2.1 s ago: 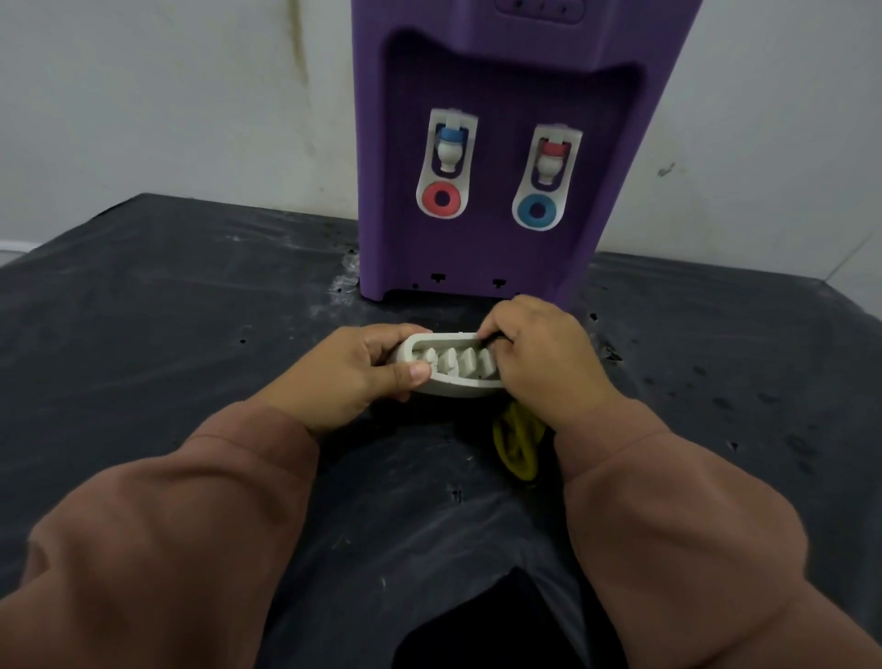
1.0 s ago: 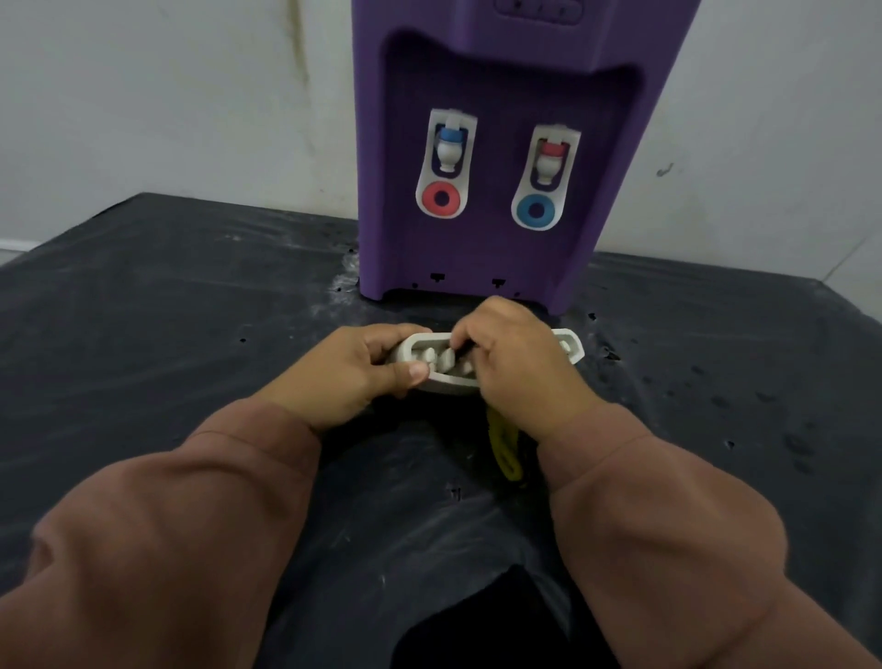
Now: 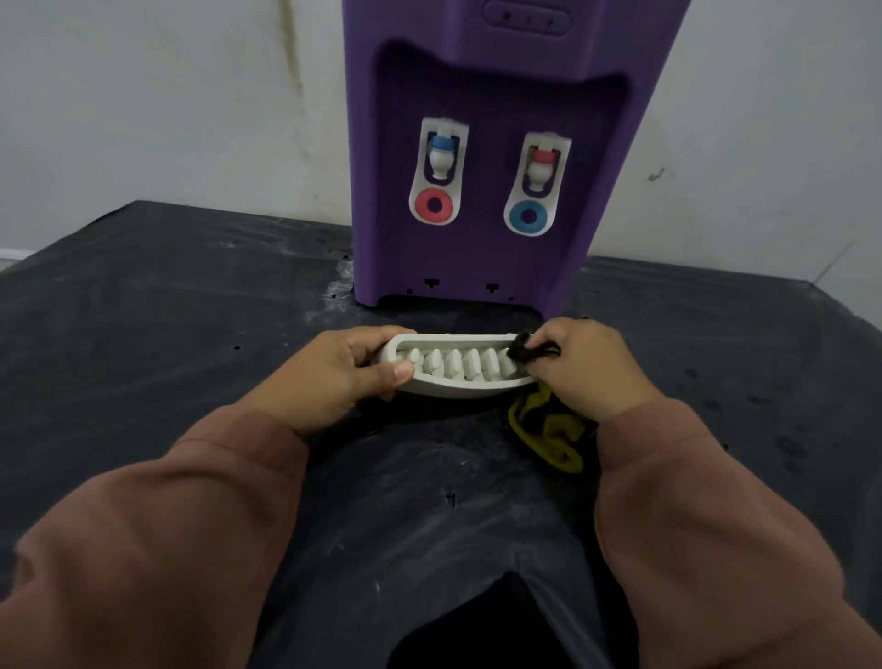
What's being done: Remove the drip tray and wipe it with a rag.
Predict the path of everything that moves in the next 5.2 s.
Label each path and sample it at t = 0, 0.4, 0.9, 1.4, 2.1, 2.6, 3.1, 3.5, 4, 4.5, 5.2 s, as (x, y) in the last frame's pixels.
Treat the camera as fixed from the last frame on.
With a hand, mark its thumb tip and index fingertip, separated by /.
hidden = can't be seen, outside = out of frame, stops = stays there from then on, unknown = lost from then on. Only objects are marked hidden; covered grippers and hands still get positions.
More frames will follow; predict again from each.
yellow and dark gray rag: (549, 421) (544, 445) (540, 435) (540, 431) stops
left hand: (420, 369)/(440, 337) (419, 370)/(435, 339) (415, 367)/(436, 339) (415, 362)/(430, 337) (412, 363)/(433, 338) (417, 366)/(430, 338) (415, 367)/(432, 339) (418, 367)/(434, 343) (413, 366)/(430, 340) (411, 363)/(432, 336) (403, 363)/(426, 339)
right hand: (530, 356)/(521, 341) (474, 375)/(456, 359) (509, 357)/(504, 360) (519, 356)/(502, 349) (524, 357)/(513, 348) (543, 349)/(534, 344) (543, 343)/(536, 342) (546, 339)/(539, 338) (530, 344)/(523, 339) (527, 346)/(520, 344) (541, 348)/(534, 344)

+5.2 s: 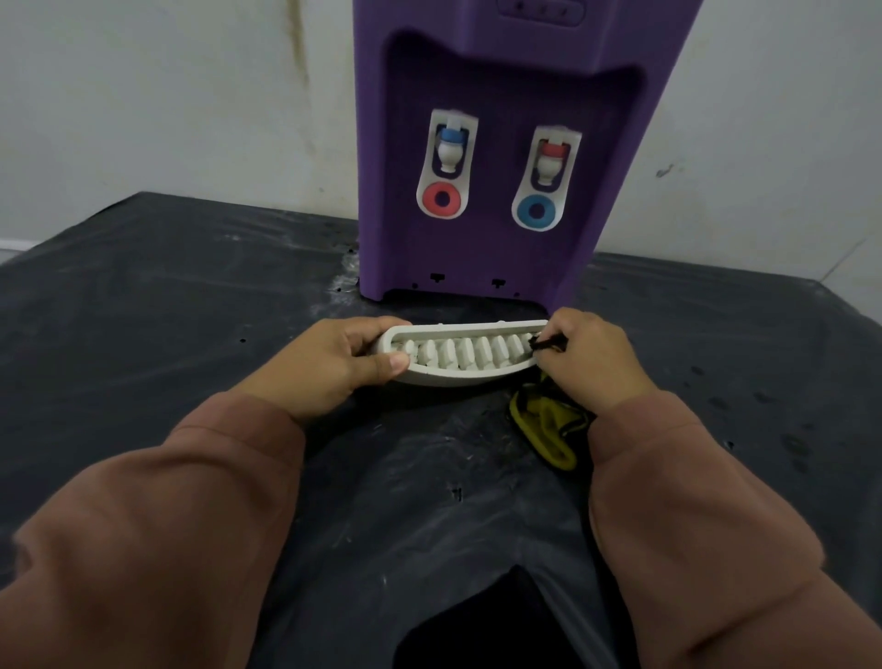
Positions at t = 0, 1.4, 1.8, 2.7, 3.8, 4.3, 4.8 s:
yellow and dark gray rag: (549, 421) (545, 415) (544, 416) (541, 434) (500, 442) (493, 436) (490, 437)
left hand: (410, 357)/(434, 333) (407, 351)/(430, 327) (404, 354)/(429, 330) (415, 371)/(434, 330) (425, 377)/(447, 336) stops
right hand: (548, 344)/(540, 340) (562, 334)/(552, 329) (562, 331)/(556, 324) (495, 357)/(488, 343) (462, 355)/(446, 335) (455, 347)/(450, 332) (454, 352)/(452, 341)

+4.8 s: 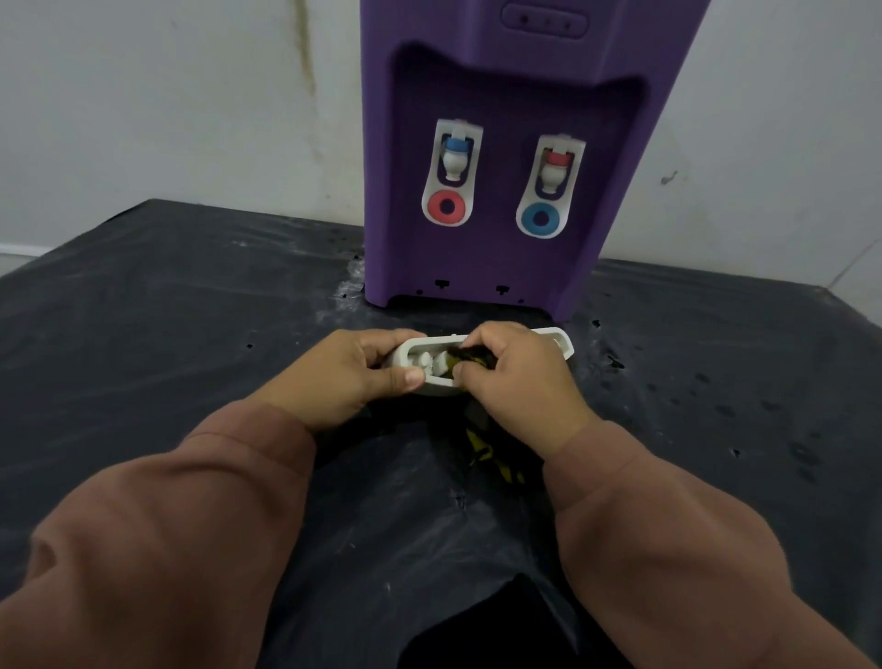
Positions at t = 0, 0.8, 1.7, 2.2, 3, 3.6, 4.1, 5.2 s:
yellow and dark gray rag: (493, 444) (482, 441) (478, 442) (477, 442) (472, 442) (479, 444) stops
left hand: (429, 378)/(449, 345) (438, 384)/(456, 346) (437, 386)/(459, 350) (441, 387)/(457, 350) (444, 390)/(459, 350) (435, 388)/(451, 347) stops
right hand: (458, 359)/(456, 348) (456, 347)/(449, 336) (449, 349)/(449, 344) (448, 354)/(448, 349) (440, 353)/(431, 340) (463, 366)/(443, 348) (469, 371)/(455, 357) (464, 355)/(457, 344)

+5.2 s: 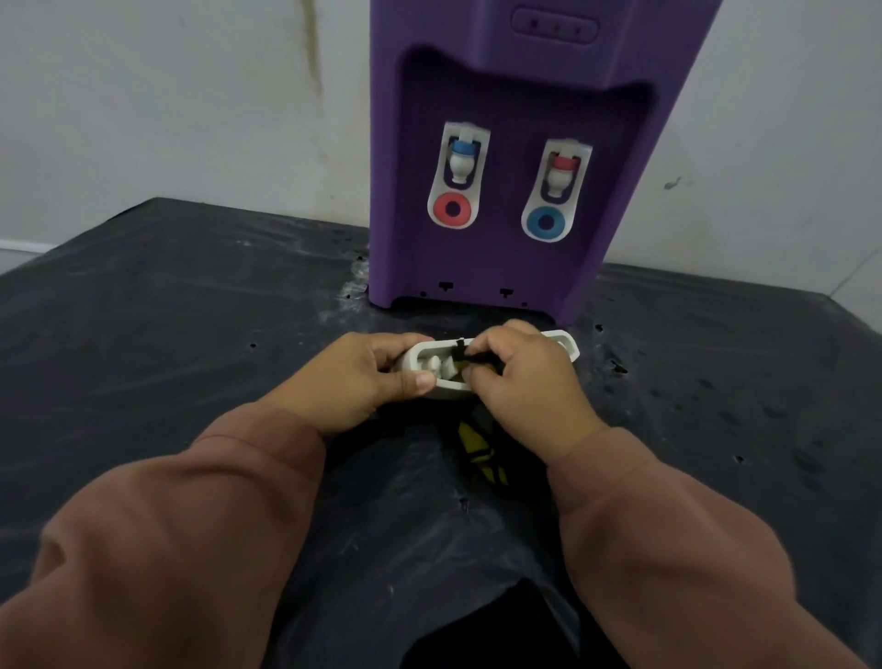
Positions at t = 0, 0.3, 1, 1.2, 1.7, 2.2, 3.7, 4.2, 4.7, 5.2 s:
white drip tray: (485, 363) (483, 360) (484, 364) (482, 361) (486, 349) (472, 344) (468, 346) stops
yellow and dark gray rag: (487, 444) (486, 447) (492, 443) (492, 445) (452, 366) (488, 407) (508, 401) (496, 404) (526, 384) (527, 388)
left hand: (442, 383)/(459, 353) (436, 383)/(457, 348) (434, 376)/(456, 349) (428, 359)/(446, 343) (430, 338)/(431, 367) (416, 326)/(412, 371) (415, 365)/(414, 305) (433, 388)/(445, 325) (406, 381)/(422, 329) (395, 375)/(414, 324)
right hand: (468, 357)/(462, 346) (463, 368)/(457, 350) (487, 351)/(484, 342) (486, 367)/(479, 356) (444, 367)/(443, 347) (498, 336)/(499, 317) (539, 328)/(537, 306) (515, 339)/(501, 315) (579, 345)/(558, 324) (589, 343)/(564, 326)

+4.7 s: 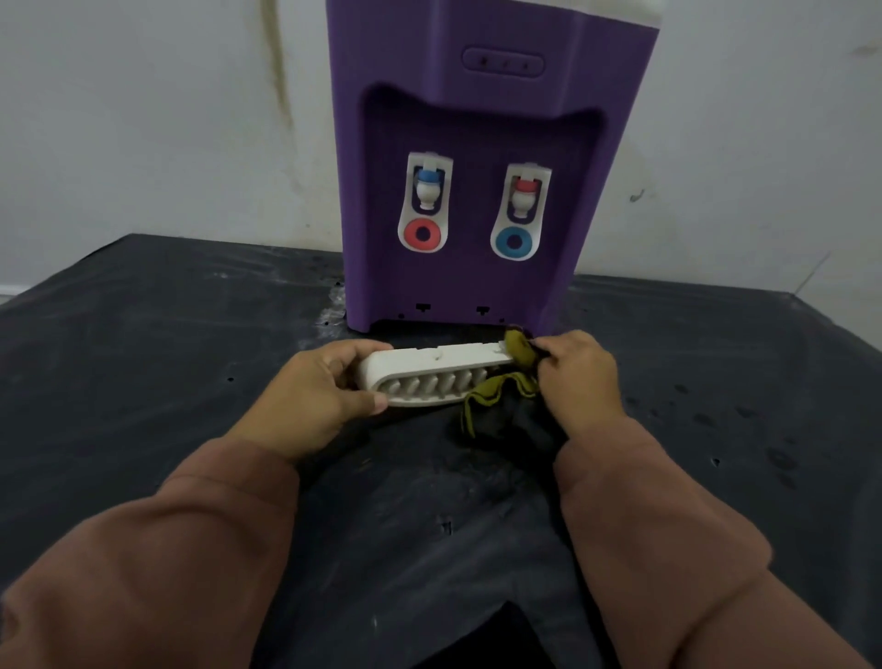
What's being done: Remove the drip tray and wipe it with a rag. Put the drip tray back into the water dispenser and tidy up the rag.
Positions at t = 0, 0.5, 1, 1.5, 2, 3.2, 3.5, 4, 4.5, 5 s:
white drip tray: (441, 374) (449, 373) (449, 368) (435, 367) (413, 367) (414, 375) (423, 377) (412, 359) (433, 336) (473, 185)
yellow and dark gray rag: (506, 400) (507, 405) (501, 412) (487, 417) (454, 427) (464, 434) (456, 437) (482, 432) stops
left hand: (384, 407)/(396, 353) (373, 401)/(389, 349) (376, 393)/(383, 343) (384, 369)/(392, 348) (382, 351)/(395, 366) (381, 366)/(390, 382) (385, 373)/(390, 378) (355, 350)/(355, 355) (357, 347)/(367, 349) (385, 307)/(381, 303)
right hand: (555, 359)/(534, 339) (564, 356)/(540, 341) (537, 358)/(533, 334) (517, 359)/(500, 333) (455, 379)/(433, 351) (481, 365)/(462, 348) (466, 375)/(443, 361) (491, 337)/(495, 358) (519, 311)/(523, 338) (525, 295)/(535, 315)

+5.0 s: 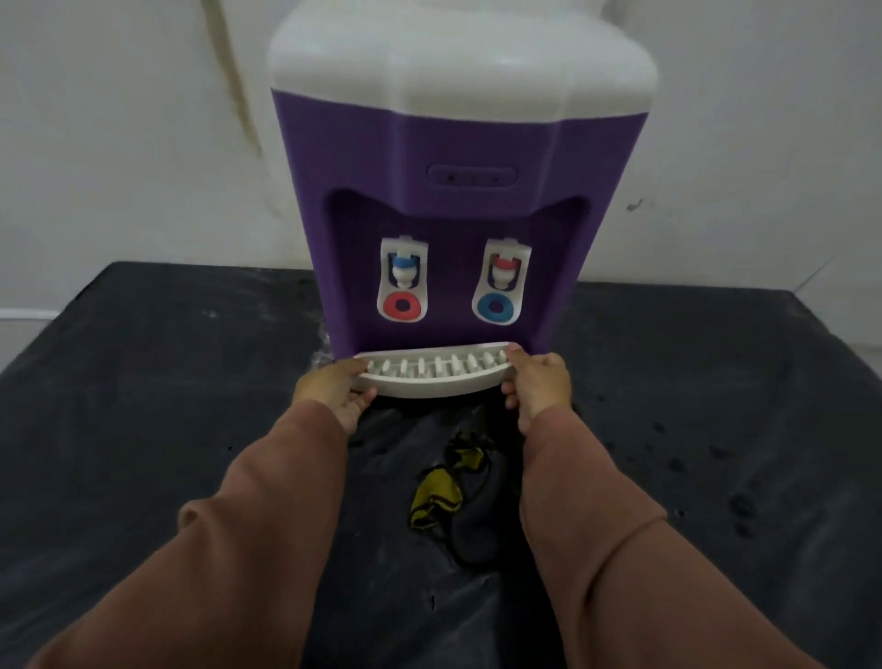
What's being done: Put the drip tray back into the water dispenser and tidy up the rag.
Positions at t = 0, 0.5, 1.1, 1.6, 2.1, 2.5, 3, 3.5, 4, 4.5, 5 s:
white drip tray: (434, 370) (436, 327) (439, 311) (707, 375) stops
yellow and dark gray rag: (462, 497) (462, 497) (462, 497) (478, 480) (460, 345) (464, 352) (446, 346) (509, 297) (461, 333) (272, 426) (164, 374)
left hand: (371, 363)/(367, 359) (375, 361)/(361, 368) (402, 394)/(401, 390) (473, 409)/(472, 436) (456, 305)/(468, 300) (456, 232)/(487, 230) (392, 178)/(418, 201) (388, 280)/(484, 300) (356, 341)/(384, 315) (217, 415)/(206, 333) (90, 397)/(104, 390)
right hand: (509, 343)/(519, 363) (507, 351)/(518, 373) (491, 383)/(501, 400) (483, 426)/(485, 422) (513, 361)/(462, 304) (498, 321)/(459, 258) (550, 316)/(530, 306) (585, 152)/(583, 119) (520, 237)/(515, 214) (339, 321)/(309, 325) (231, 381)/(207, 382)

